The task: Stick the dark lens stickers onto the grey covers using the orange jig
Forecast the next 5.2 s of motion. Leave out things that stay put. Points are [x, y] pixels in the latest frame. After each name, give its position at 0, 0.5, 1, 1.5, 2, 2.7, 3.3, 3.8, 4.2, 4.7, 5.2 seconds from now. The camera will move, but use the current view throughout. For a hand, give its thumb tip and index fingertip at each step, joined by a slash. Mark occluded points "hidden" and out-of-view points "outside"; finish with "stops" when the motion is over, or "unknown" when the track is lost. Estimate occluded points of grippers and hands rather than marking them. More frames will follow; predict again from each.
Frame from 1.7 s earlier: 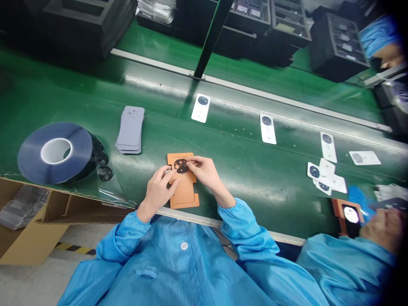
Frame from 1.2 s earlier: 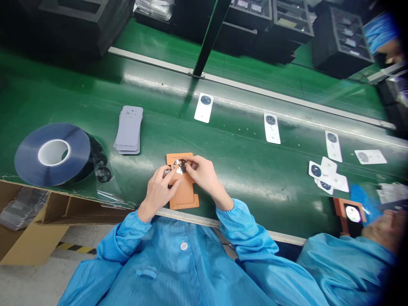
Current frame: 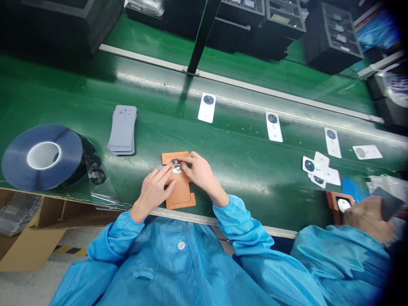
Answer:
grey phone cover: [122, 128] [122, 128] [122, 128] [122, 128] [122, 128] [119, 124] [158, 170] [181, 189] [174, 188] [179, 180] [181, 184]
left hand: [174, 180]/[176, 166] [172, 182]/[175, 168] [173, 184]/[176, 170] [172, 186]/[172, 169] [167, 182]/[168, 176] [120, 135]/[108, 128] [149, 179]/[143, 175] [163, 193]/[164, 188] [161, 196]/[158, 190] [172, 193]/[166, 178] [179, 208]/[181, 194]
right hand: [183, 162]/[176, 159] [182, 163]/[176, 159] [182, 164]/[177, 160] [183, 164]/[178, 160] [180, 164]/[176, 160] [182, 165]/[177, 160] [182, 164]/[178, 157] [183, 165]/[177, 159] [188, 163]/[183, 159] [184, 162]/[179, 150] [186, 167]/[181, 156]

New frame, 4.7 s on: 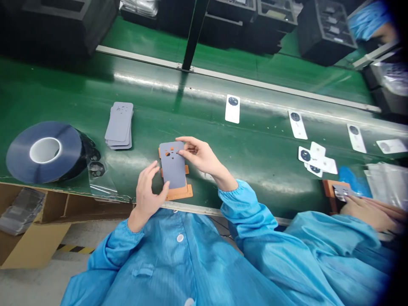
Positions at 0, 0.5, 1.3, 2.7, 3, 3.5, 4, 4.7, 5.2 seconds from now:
dark round lens sticker: hidden hidden hidden [177, 93] [189, 95] stops
grey phone cover: [173, 166] [176, 173] [177, 173] [178, 101] [188, 104] stops
dark round lens sticker: [96, 169] [96, 169] [96, 169] [96, 169] [101, 170] [107, 172] [108, 173] [128, 163] [172, 162]
left hand: [168, 182]/[162, 168] [176, 199]/[179, 185] [176, 197]/[176, 179] [85, 185]/[89, 181] [108, 174]/[110, 170] [109, 169]/[111, 165] [108, 168]/[111, 164] [117, 160]/[120, 163] [163, 162]/[163, 163]
right hand: [178, 151]/[174, 141] [182, 158]/[178, 148] [177, 169]/[180, 155] [184, 102]/[185, 102] [141, 134]/[144, 135] [118, 167]/[112, 169] [116, 166]/[112, 166] [136, 151]/[135, 155] [177, 160]/[175, 157]

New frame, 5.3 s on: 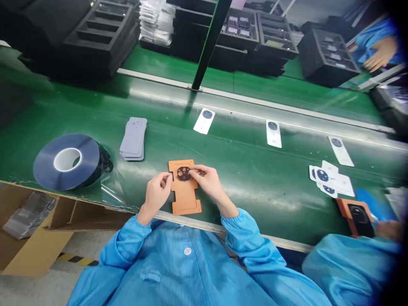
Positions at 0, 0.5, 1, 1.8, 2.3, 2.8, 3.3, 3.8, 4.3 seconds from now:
left hand: [171, 177]/[172, 178] [176, 185]/[178, 176] [177, 185]/[178, 176] [175, 187]/[181, 177] [176, 188]/[181, 176] [176, 189]/[180, 178] [175, 192]/[177, 181] [177, 187]/[178, 175] [177, 188]/[177, 176]

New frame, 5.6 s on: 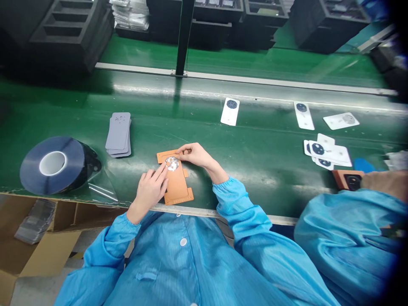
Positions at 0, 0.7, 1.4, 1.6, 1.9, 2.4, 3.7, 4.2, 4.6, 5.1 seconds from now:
grey phone cover: [119, 133] [119, 133] [119, 133] [119, 133] [119, 133] [116, 129] [177, 171] [175, 176] [175, 177] [171, 173]
left hand: [166, 180]/[168, 167] [166, 180]/[167, 167] [165, 180]/[167, 167] [165, 180]/[166, 168] [149, 165]/[150, 161] [113, 135]/[107, 135] [108, 141]/[98, 132] [176, 197]/[172, 176] [178, 202]/[180, 185] [180, 203]/[179, 188]
right hand: [175, 157]/[176, 155] [176, 159]/[177, 159] [174, 161]/[170, 158] [175, 155]/[170, 157] [177, 153]/[173, 155] [185, 152]/[180, 153] [181, 151]/[174, 143] [176, 158]/[169, 153] [174, 159]/[168, 154] [165, 186]/[164, 165]

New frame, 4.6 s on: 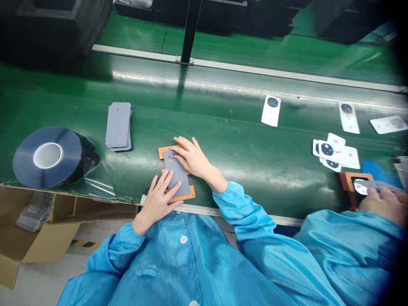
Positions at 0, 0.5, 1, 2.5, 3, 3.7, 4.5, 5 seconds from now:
dark round lens sticker: hidden hidden hidden [175, 86] [209, 93] stops
grey phone cover: [177, 174] [172, 170] [172, 172] [174, 96] [207, 101] stops
dark round lens sticker: hidden hidden hidden hidden hidden [113, 166] [111, 171] [178, 161]
blue roll of sticker film: [48, 156] [48, 156] [48, 156] [48, 156] [48, 156] [35, 157] [37, 151] [37, 151]
left hand: [179, 199]/[181, 183] [180, 200]/[180, 185] [180, 201]/[178, 183] [86, 189]/[90, 187] [120, 171]/[115, 167] [81, 180]/[73, 177] [98, 173]/[103, 173] [162, 170]/[164, 167]
right hand: [176, 155]/[169, 149] [166, 183]/[166, 161] [179, 176]/[179, 157] [187, 104]/[188, 100] [123, 155]/[129, 154] [127, 172]/[119, 171] [130, 174]/[130, 165] [179, 158]/[178, 155]

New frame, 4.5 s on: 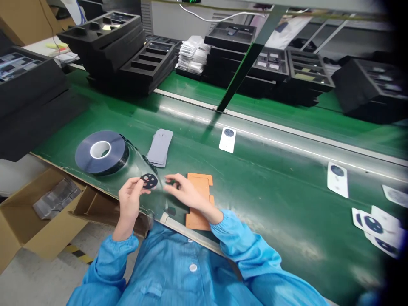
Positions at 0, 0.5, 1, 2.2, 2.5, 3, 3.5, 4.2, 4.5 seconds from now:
dark round lens sticker: [149, 181] [205, 189] [201, 188] stops
left hand: [144, 179]/[144, 181] [192, 193]/[193, 191] [193, 197]/[195, 189] [194, 200]/[200, 189] [194, 201]/[200, 188] [195, 201]/[201, 188] stops
right hand: [165, 188]/[164, 180] [210, 187]/[207, 184] [208, 185]/[203, 182] [207, 187]/[200, 181] [207, 187]/[201, 181] [207, 185]/[201, 180] [208, 185]/[201, 180] [207, 189]/[200, 182] [207, 188]/[200, 181]

